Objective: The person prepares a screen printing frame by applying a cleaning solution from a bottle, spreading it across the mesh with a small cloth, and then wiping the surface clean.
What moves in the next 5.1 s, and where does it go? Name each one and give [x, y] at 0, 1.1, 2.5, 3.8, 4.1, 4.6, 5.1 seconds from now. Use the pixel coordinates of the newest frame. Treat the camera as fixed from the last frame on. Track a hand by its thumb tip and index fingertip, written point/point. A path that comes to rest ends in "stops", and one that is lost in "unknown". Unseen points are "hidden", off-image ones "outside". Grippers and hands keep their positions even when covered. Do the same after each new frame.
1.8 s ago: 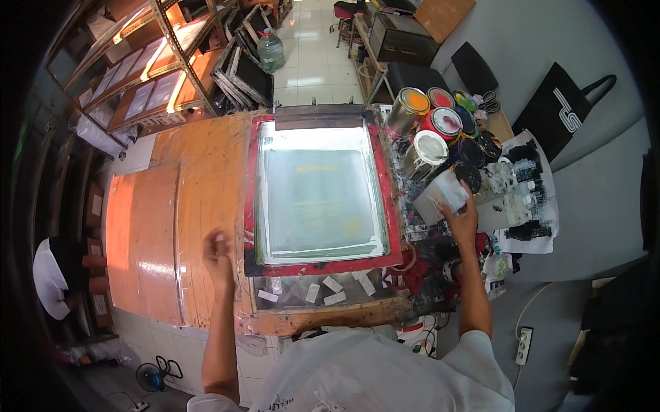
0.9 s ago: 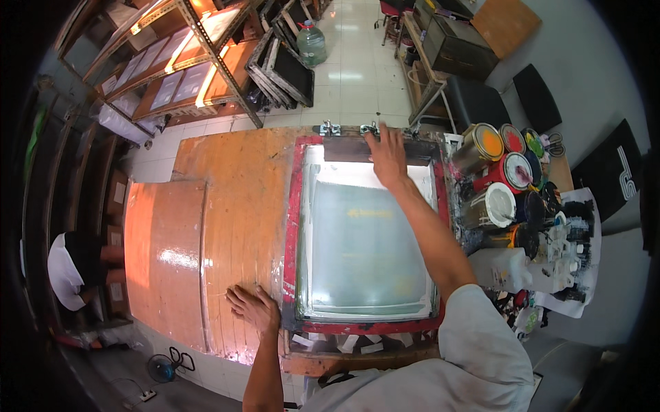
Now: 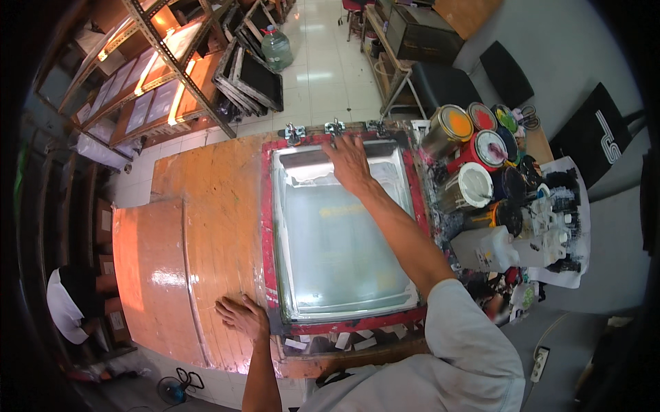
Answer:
long dark squeegee: [338, 153] [339, 154] [342, 154] [337, 144] [351, 146] [347, 147] [339, 138]
right hand: [336, 156]/[327, 147] [334, 157]/[327, 149] [341, 157]/[331, 149] [347, 142]/[339, 128] [367, 149]/[360, 134] [344, 151]/[337, 138] [345, 138]/[330, 115]

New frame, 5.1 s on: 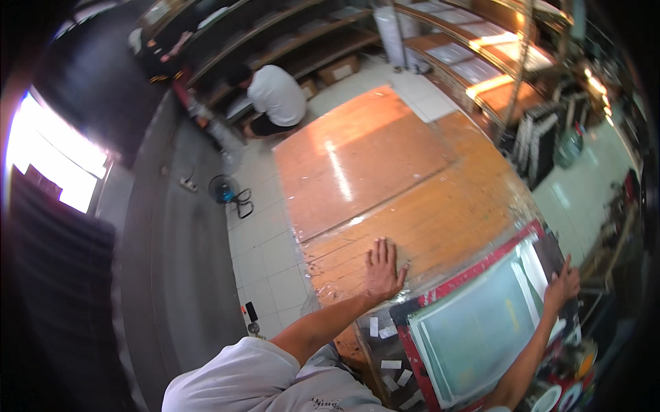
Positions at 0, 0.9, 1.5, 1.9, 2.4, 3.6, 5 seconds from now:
left hand: [403, 266]/[388, 245] [411, 265]/[397, 245] [379, 276]/[376, 261] [141, 372]/[163, 390] unknown
right hand: [555, 276]/[568, 254] [503, 392]/[529, 401] outside [342, 399]/[371, 399] [356, 408]/[375, 400] [347, 404]/[361, 398] [311, 393]/[319, 400]

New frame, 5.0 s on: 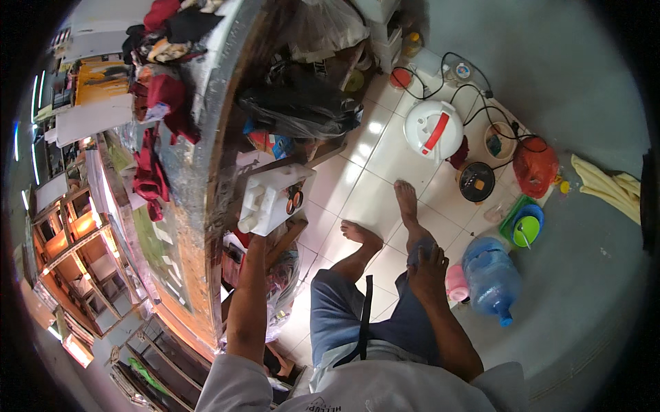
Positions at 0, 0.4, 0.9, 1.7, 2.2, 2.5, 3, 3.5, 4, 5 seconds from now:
white tape roll: hidden hidden hidden [277, 228] [204, 327] [154, 338] [129, 318] [144, 320] [153, 324] [144, 352]
left hand: [265, 211]/[261, 207] [233, 214]/[229, 212] [231, 228]/[227, 226] [290, 243]/[285, 235] [237, 352]/[224, 334] [185, 365]/[168, 347] [145, 329]/[126, 300] [149, 346]/[150, 332] [151, 348]/[153, 329] [147, 358]/[143, 341]
right hand: [410, 266]/[423, 244] [427, 261]/[438, 244] [431, 262]/[445, 248] [379, 282]/[376, 258] [245, 362]/[200, 344] [187, 371]/[153, 358] [132, 320]/[100, 308] [144, 300]/[128, 290] [149, 296]/[138, 288] [146, 351]/[125, 338]

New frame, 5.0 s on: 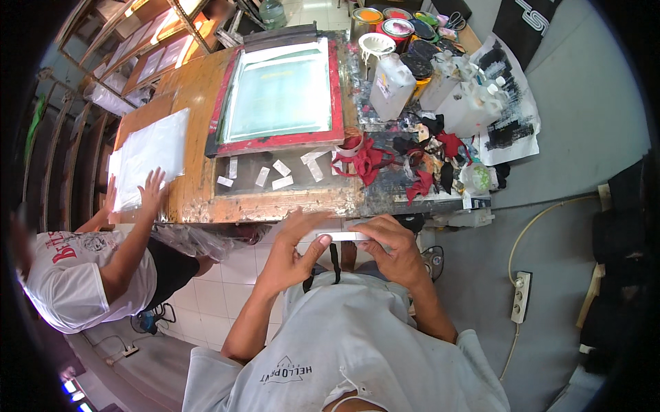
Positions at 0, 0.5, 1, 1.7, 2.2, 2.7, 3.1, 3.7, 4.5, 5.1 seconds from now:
white tape roll: [342, 237] [343, 225] [309, 228] [315, 236] [327, 241] [332, 252] [308, 251] hidden hidden hidden
small piece of white tape: hidden hidden hidden hidden hidden [385, 204] [373, 276] hidden hidden [332, 222]
left hand: [326, 236]/[327, 225] [346, 248]/[344, 235] [327, 244]/[321, 233] [328, 246]/[323, 242] [333, 249]/[330, 249] [326, 255]/[328, 254] [305, 261]/[307, 251] [302, 192]/[303, 185] [308, 214]/[307, 202] [278, 205]/[280, 194]
right hand: [361, 244]/[356, 225] [368, 238]/[364, 222] [342, 233]/[338, 224] [338, 241]/[335, 232] [343, 245]/[340, 239] [386, 216]/[385, 209] [367, 282]/[373, 274] [318, 300]/[336, 295] [336, 302]/[347, 297] [324, 236]/[334, 222]

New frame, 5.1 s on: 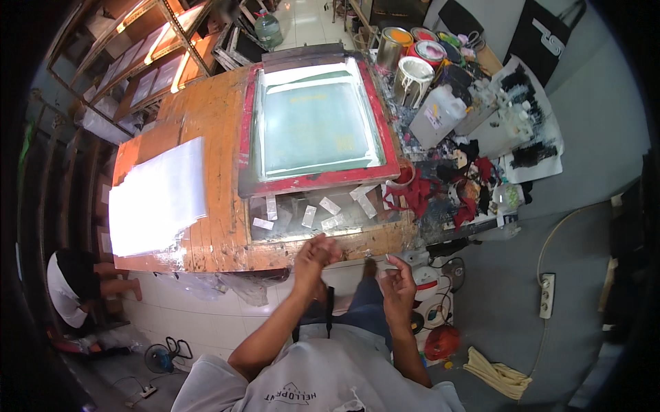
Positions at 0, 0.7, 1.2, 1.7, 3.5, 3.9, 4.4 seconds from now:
red screen printing frame: [315, 124] [307, 93] [307, 72] [318, 77] [308, 69] [311, 66] [319, 60]
small piece of white tape: [389, 260] [373, 200] [362, 164] [363, 166] [361, 162] [364, 162] [357, 163]
left hand: [328, 248]/[324, 234] [251, 149]/[257, 148] [225, 101]/[234, 102] [202, 83]/[222, 76] [214, 80]/[232, 80] [213, 78]/[230, 77] [212, 75]/[227, 77]
right hand: [382, 276]/[391, 260] [374, 193]/[375, 178] [367, 167]/[365, 164] [371, 174]/[365, 170] [368, 160]/[364, 158] [371, 160]/[367, 158] [363, 162]/[360, 160]

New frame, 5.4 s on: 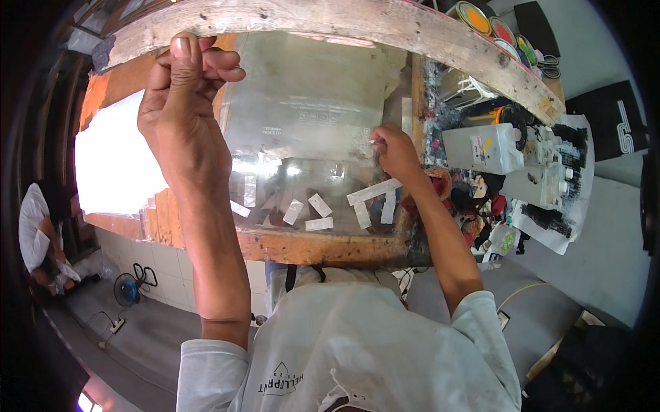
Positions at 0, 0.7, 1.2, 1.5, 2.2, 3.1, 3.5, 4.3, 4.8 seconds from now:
small piece of white tape: [372, 142] [372, 155] [369, 154] [379, 156] [371, 156] [369, 156] [369, 155] hidden hidden
left hand: [178, 42]/[209, 42] [184, 43]/[209, 49] [179, 46]/[210, 44] [180, 46]/[209, 43] [186, 41]/[211, 47] [194, 48]/[220, 55] [192, 47]/[223, 52] [189, 49]/[219, 49] [189, 48]/[218, 48]
right hand: [378, 144]/[376, 140] [382, 155]/[376, 151] [379, 156]/[373, 151] [382, 159]/[379, 153] [375, 158]/[375, 154] [377, 160]/[375, 155] [376, 166]/[373, 155] [375, 168]/[372, 158] [375, 181]/[374, 157]

